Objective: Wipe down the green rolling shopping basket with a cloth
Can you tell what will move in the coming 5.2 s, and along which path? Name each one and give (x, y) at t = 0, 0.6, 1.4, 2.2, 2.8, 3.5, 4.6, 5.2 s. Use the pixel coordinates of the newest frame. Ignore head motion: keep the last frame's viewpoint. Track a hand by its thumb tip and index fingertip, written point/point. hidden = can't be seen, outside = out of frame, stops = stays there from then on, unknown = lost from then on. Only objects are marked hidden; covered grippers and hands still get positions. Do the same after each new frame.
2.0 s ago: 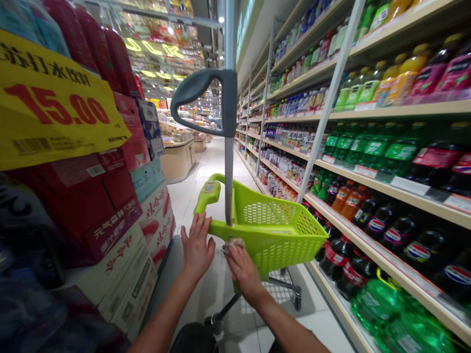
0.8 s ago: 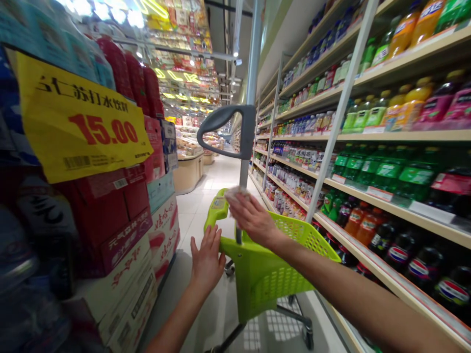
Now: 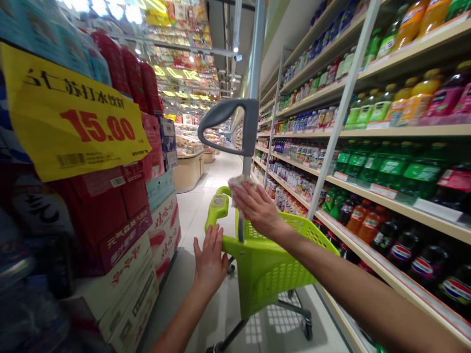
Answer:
green rolling shopping basket: (266, 257) (267, 261) (268, 252) (269, 254) (270, 244) (268, 250) (263, 249) (263, 249)
crumpled white cloth: (239, 185) (235, 215) (234, 236) (241, 251) (249, 262) (248, 261) (245, 284) (248, 281)
left hand: (220, 252)/(222, 229) (220, 256)/(224, 231) (222, 258)/(223, 231) (223, 260)/(224, 231) (248, 276)/(249, 258) (220, 253)/(222, 230) (245, 282)/(243, 274) (240, 276)/(250, 271)
right hand: (243, 211)/(231, 200) (242, 229)/(230, 221) (242, 254)/(231, 245) (246, 273)/(242, 258) (254, 283)/(250, 259) (248, 281)/(234, 270) (256, 281)/(252, 268) (258, 283)/(254, 275)

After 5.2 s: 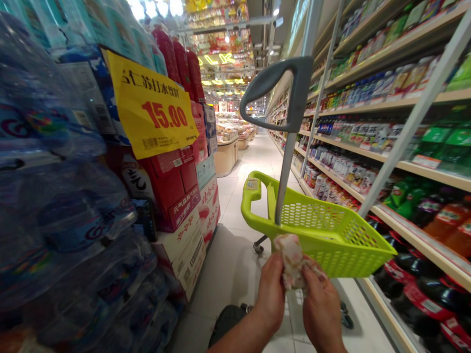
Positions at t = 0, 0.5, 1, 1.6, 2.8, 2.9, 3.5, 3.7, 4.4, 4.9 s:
green rolling shopping basket: (309, 231) (309, 231) (309, 231) (315, 235) (310, 233) (315, 235) (299, 223) (292, 215) (275, 219) (274, 226)
crumpled white cloth: (291, 260) (283, 258) (278, 273) (282, 226) (277, 229) (278, 224) (296, 232) (303, 234) (292, 237) (280, 227)
left hand: (285, 253)/(293, 251) (296, 256)/(286, 250) (282, 258)/(282, 257) (258, 228)/(260, 214) (255, 225)/(257, 208) (257, 225)/(259, 212) (275, 231)/(271, 224) (288, 239)/(285, 230) (270, 216)/(271, 208) (271, 217)/(276, 212)
right hand: (302, 263)/(296, 256) (287, 282)/(287, 255) (286, 279)/(273, 263) (282, 247)/(273, 238) (276, 248)/(269, 235) (277, 235)/(271, 222) (294, 233)/(295, 216) (300, 244)/(301, 226) (296, 236)/(285, 223) (282, 227)/(275, 207)

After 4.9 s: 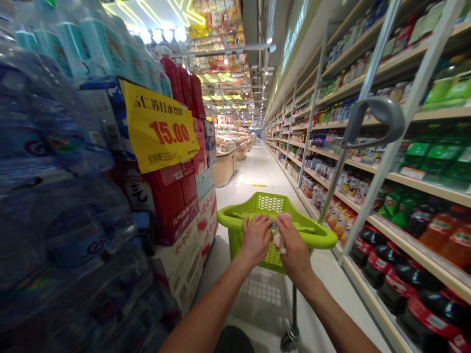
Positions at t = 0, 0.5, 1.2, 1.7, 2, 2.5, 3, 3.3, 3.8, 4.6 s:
green rolling shopping basket: (272, 237) (271, 237) (274, 235) (270, 234) (275, 231) (277, 235) (272, 229) (281, 229) (281, 230) (274, 229)
crumpled white cloth: (278, 238) (287, 228) (265, 217) (247, 214) (256, 213) (269, 211) (306, 233) (270, 211) (277, 219) (261, 212)
left hand: (269, 228)/(274, 223) (292, 236)/(289, 216) (264, 223)/(267, 213) (245, 218)/(246, 208) (254, 217)/(255, 207) (268, 218)/(269, 209) (299, 233)/(302, 223) (271, 221)/(276, 209) (273, 226)/(280, 214) (262, 221)/(267, 209)
right hand: (281, 239)/(273, 218) (287, 237)/(290, 212) (293, 242)/(296, 220) (292, 244)/(289, 227) (298, 244)/(297, 223) (299, 241)/(302, 214) (309, 229)/(321, 209) (318, 229)/(327, 209) (314, 232)/(320, 213) (307, 234)/(310, 215)

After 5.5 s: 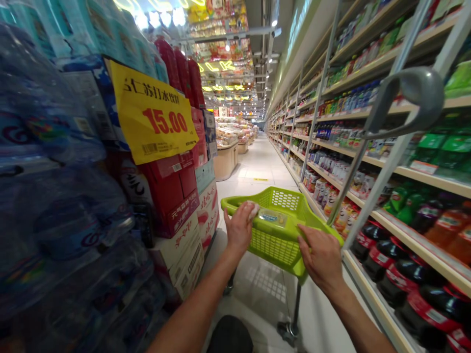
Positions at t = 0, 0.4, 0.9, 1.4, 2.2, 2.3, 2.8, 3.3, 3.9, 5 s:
green rolling shopping basket: (276, 228) (280, 230) (288, 228) (287, 229) (284, 231) (280, 232) (289, 261) (292, 297) (277, 311) (262, 304)
crumpled white cloth: (254, 210) (239, 205) (272, 213) (304, 226) (282, 216) (309, 230) (322, 245) (313, 266) (261, 249) (301, 277)
left hand: (248, 217)/(255, 205) (239, 212)/(244, 202) (265, 218)/(273, 207) (292, 229)/(303, 218) (276, 222)/(283, 211) (296, 231)/(305, 221) (310, 249)/(318, 239) (302, 268)/(314, 259) (261, 261)/(274, 247) (288, 283)/(304, 267)
right hand: (300, 236)/(298, 226) (315, 243)/(311, 232) (323, 243)/(317, 229) (323, 241)/(320, 222) (323, 241)/(321, 222) (324, 240)/(322, 221) (332, 263)/(336, 237) (345, 301)/(350, 270) (335, 313)/(350, 272) (338, 309)/(349, 269)

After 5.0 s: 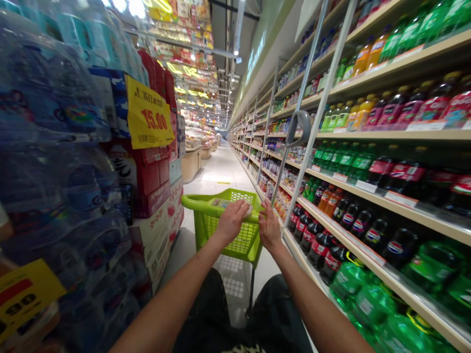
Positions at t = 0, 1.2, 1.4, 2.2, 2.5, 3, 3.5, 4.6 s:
green rolling shopping basket: (228, 224) (236, 225) (242, 226) (251, 225) stops
crumpled white cloth: (247, 210) (227, 202) (251, 209) (217, 200) (249, 210) (241, 209) (249, 211) (264, 202)
left hand: (241, 214)/(249, 205) (219, 207)/(227, 199) (248, 215)/(255, 209) (216, 205)/(223, 197) (241, 211)/(250, 205) (228, 211)/(238, 203) (241, 213)/(249, 207) (264, 198)/(266, 193)
right hand: (261, 214)/(266, 198) (276, 212)/(275, 201) (289, 214)/(286, 201) (291, 216)/(289, 208) (293, 216)/(291, 208) (293, 216)/(290, 208) (294, 217)/(292, 208) (263, 216)/(264, 198)

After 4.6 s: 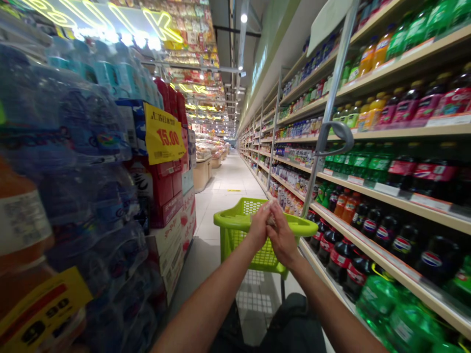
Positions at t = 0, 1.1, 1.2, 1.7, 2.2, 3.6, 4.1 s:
crumpled white cloth: (271, 211) (280, 223) (265, 224) (293, 217) (297, 219) (288, 218) (281, 218)
left hand: (271, 207)/(273, 202) (236, 232)/(240, 219) (234, 232)/(238, 220) (233, 232)/(238, 220) (231, 232)/(236, 220) (233, 231)/(240, 220) (234, 232)/(240, 220)
right hand: (271, 225)/(271, 207) (286, 227)/(277, 216) (274, 228)/(262, 218) (300, 224)/(292, 216) (301, 229)/(292, 216) (290, 228)/(282, 215) (288, 227)/(277, 214)

